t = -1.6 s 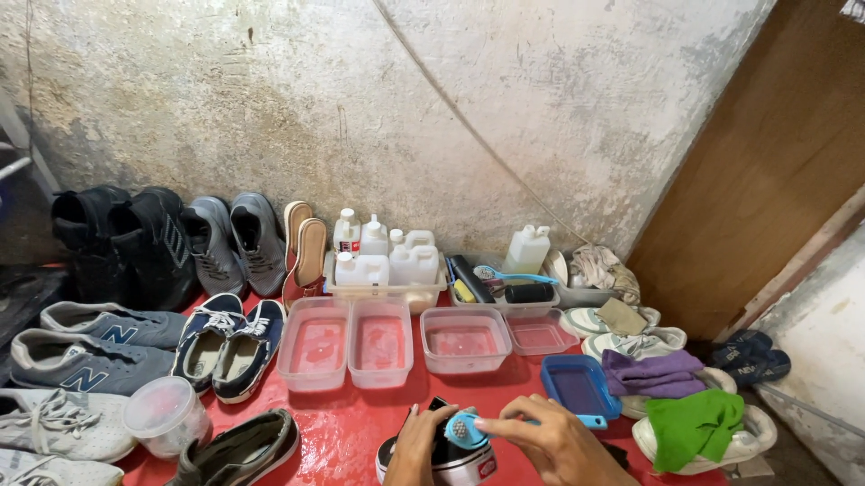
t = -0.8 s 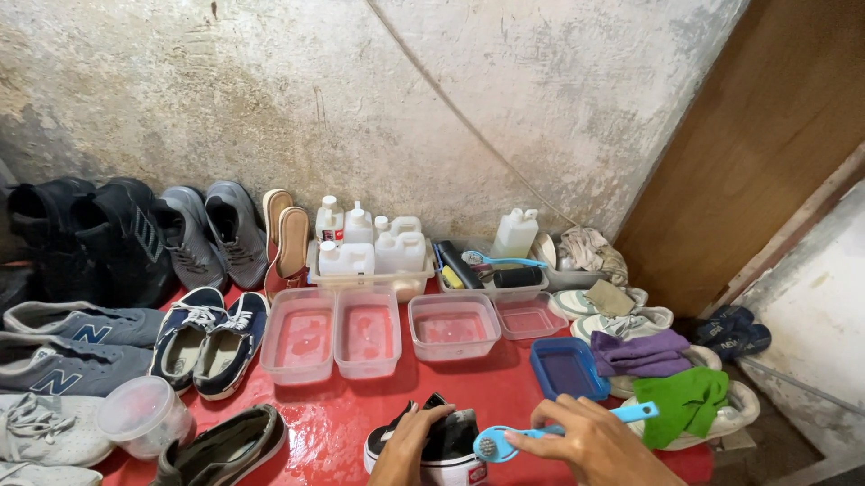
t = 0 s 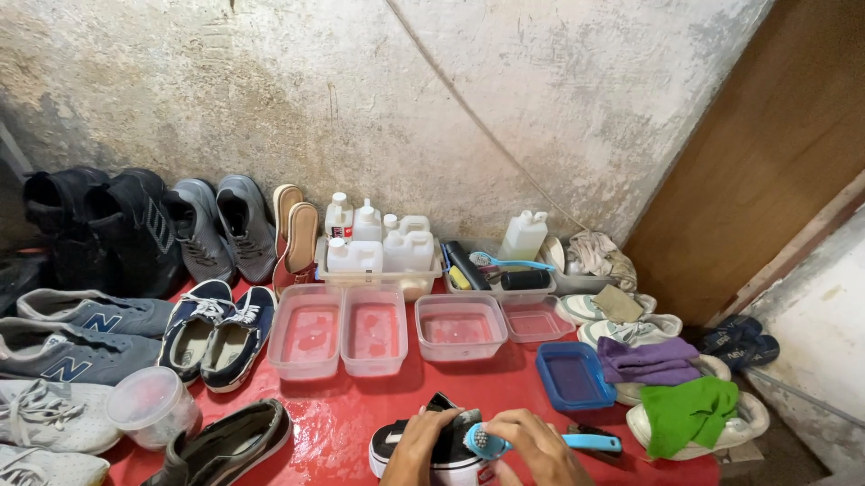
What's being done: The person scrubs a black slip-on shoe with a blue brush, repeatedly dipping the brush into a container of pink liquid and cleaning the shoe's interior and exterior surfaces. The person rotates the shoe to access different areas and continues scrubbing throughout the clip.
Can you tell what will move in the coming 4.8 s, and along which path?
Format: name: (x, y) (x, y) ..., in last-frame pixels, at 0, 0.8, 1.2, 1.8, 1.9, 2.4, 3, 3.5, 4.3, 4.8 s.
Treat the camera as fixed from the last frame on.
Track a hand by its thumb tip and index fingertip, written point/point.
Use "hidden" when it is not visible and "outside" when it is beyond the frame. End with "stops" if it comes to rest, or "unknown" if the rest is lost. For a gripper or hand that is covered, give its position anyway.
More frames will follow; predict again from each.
black sneaker with white side stripe: (435, 446) (436, 446) (433, 451) (427, 464) (426, 458) (426, 459) (430, 460) (427, 463) (428, 472) (419, 472)
blue long-handled scrub brush: (538, 440) (562, 442) (548, 442) (540, 448) (530, 456) (543, 460) (547, 473) (538, 473) (553, 447) (519, 454)
left hand: (468, 459)/(465, 411) (466, 465)/(461, 415) (458, 466)/(458, 424) (444, 477)/(453, 454) (450, 470)/(457, 456) (460, 473)/(466, 463) outside/(466, 453) outside/(464, 458) outside/(446, 446) outside/(421, 454)
right hand: (496, 462)/(482, 429) (487, 460)/(499, 451) (472, 472)/(487, 462) (470, 469)/(483, 460) (462, 478)/(476, 466) (468, 477)/(481, 470) outside outside (483, 467)/(494, 459) outside/(466, 478)

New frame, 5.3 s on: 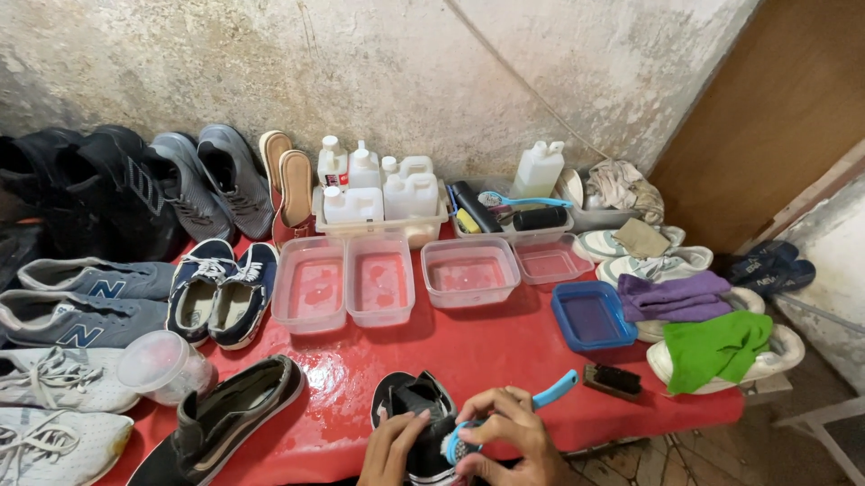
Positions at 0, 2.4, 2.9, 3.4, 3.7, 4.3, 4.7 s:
black sneaker with white side stripe: (422, 427) hidden (411, 429) (389, 410) (403, 415) (411, 405) (382, 435)
blue long-handled scrub brush: (510, 414) (433, 264) (434, 275) (442, 366) (452, 363) (494, 347) (463, 395)
right hand: (458, 464)/(468, 442) (388, 298)/(392, 283) (370, 293)/(376, 283) (395, 396)/(397, 379) (392, 404)/(392, 381) (426, 387)/(424, 369) (416, 419)/(419, 403)

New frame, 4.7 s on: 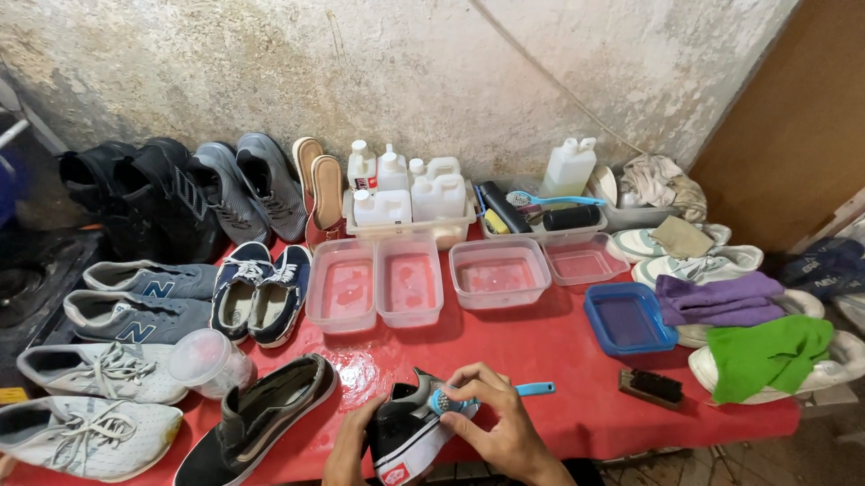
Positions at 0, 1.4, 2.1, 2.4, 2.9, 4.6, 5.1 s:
black sneaker with white side stripe: (409, 432) (413, 441) (413, 443) (412, 447) (411, 447) (430, 430) (414, 436)
blue long-handled scrub brush: (489, 394) (519, 393) (512, 407) (493, 424) (504, 416) (449, 263) (477, 381)
left hand: (419, 469)/(382, 396) outside/(372, 447) (361, 476)/(364, 468) (364, 478)/(367, 472) (365, 484)/(371, 467) (391, 457)/(385, 439) (410, 452)/(381, 422)
right hand: (442, 417)/(445, 401) (467, 408)/(467, 396) (465, 422)/(466, 410) (437, 452)/(441, 432) (442, 427)/(444, 411) (386, 276)/(390, 267) (424, 397)/(426, 381)

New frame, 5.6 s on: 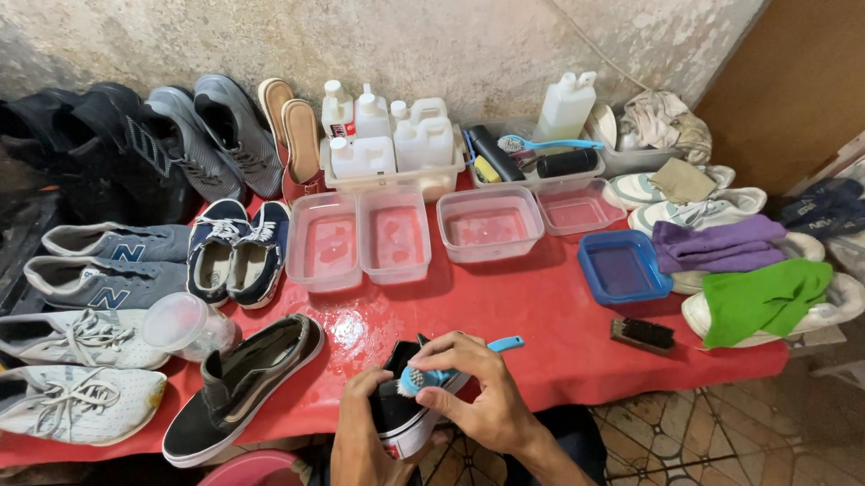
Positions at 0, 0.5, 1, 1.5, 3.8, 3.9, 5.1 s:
black sneaker with white side stripe: (412, 402) (410, 404) (412, 401) (398, 410) (448, 379) (432, 387) (440, 379)
blue long-handled scrub brush: (459, 363) (477, 354) (484, 347) (447, 384) (459, 346) (461, 363) (509, 412)
left hand: (447, 433)/(384, 375) (443, 442)/(367, 370) (437, 442)/(371, 374) (419, 446)/(356, 381) (387, 412)/(388, 392) (386, 415)/(390, 397) (433, 422)/(406, 380)
right hand: (417, 394)/(413, 370) (422, 384)/(420, 360) (426, 367)/(427, 347) (382, 398)/(389, 374) (402, 371)/(406, 351) (402, 394)/(405, 369) (447, 422)/(449, 400)

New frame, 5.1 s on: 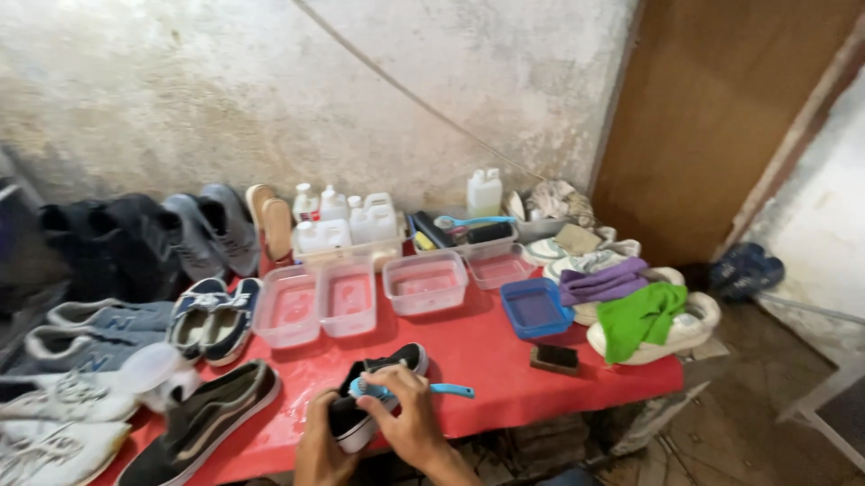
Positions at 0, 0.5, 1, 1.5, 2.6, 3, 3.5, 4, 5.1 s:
black sneaker with white side stripe: (372, 394) (351, 397) (357, 408) (357, 410) (341, 365) (355, 370) (357, 367) (379, 365) (387, 364)
blue long-handled scrub brush: (409, 389) (401, 352) (509, 329) (537, 353) (412, 354) (417, 354) (420, 359) (446, 364) (460, 373)
left hand: (366, 436)/(341, 395) (318, 407)/(316, 386) (304, 425)/(307, 436) (304, 430)/(305, 443) (359, 388)/(305, 357) (376, 392)/(317, 358) (368, 389)/(316, 355) (394, 392)/(345, 354) (395, 401)/(365, 353)
right hand: (358, 397)/(361, 381) (352, 368)/(355, 351) (463, 350)/(460, 332) (488, 365)/(489, 348) (372, 367)/(375, 353) (380, 366)/(383, 354) (378, 370)/(379, 352) (396, 361)/(400, 348) (404, 369)/(409, 356)

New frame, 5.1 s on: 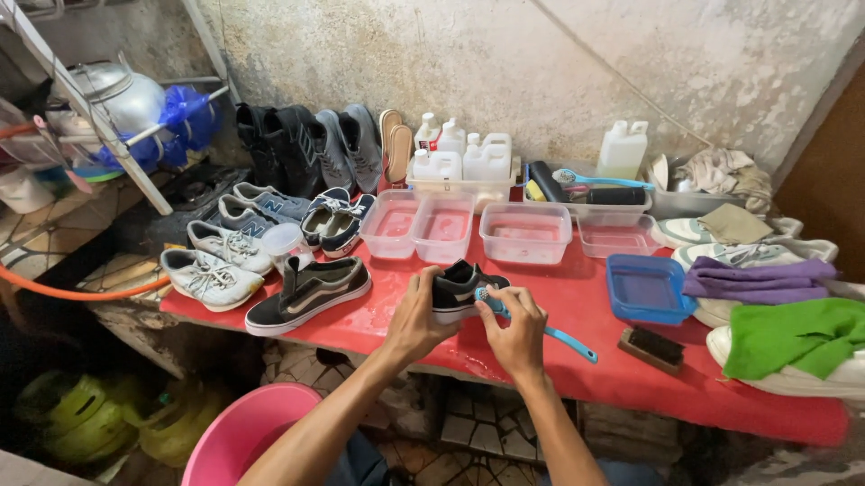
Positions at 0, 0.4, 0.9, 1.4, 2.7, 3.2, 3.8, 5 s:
black sneaker with white side stripe: (462, 290) (457, 295) (450, 296) (452, 294) (432, 314) (432, 313) (433, 304) (418, 316)
blue long-handled scrub brush: (535, 324) (532, 323) (526, 320) (522, 323) (466, 302) (462, 291) (455, 304) (460, 308)
left hand: (461, 326)/(445, 273) (457, 331)/(436, 282) (451, 334)/(428, 285) (445, 337)/(429, 286) (397, 332)/(398, 326) (398, 329)/(401, 323) (414, 327)/(405, 319) (419, 356)/(380, 325)
right hand: (479, 302)/(487, 292) (475, 302)/(483, 291) (469, 299)/(476, 288) (471, 300)/(478, 289) (421, 309)/(425, 292) (416, 301)/(422, 287) (411, 302)/(409, 296) (412, 321)/(419, 304)

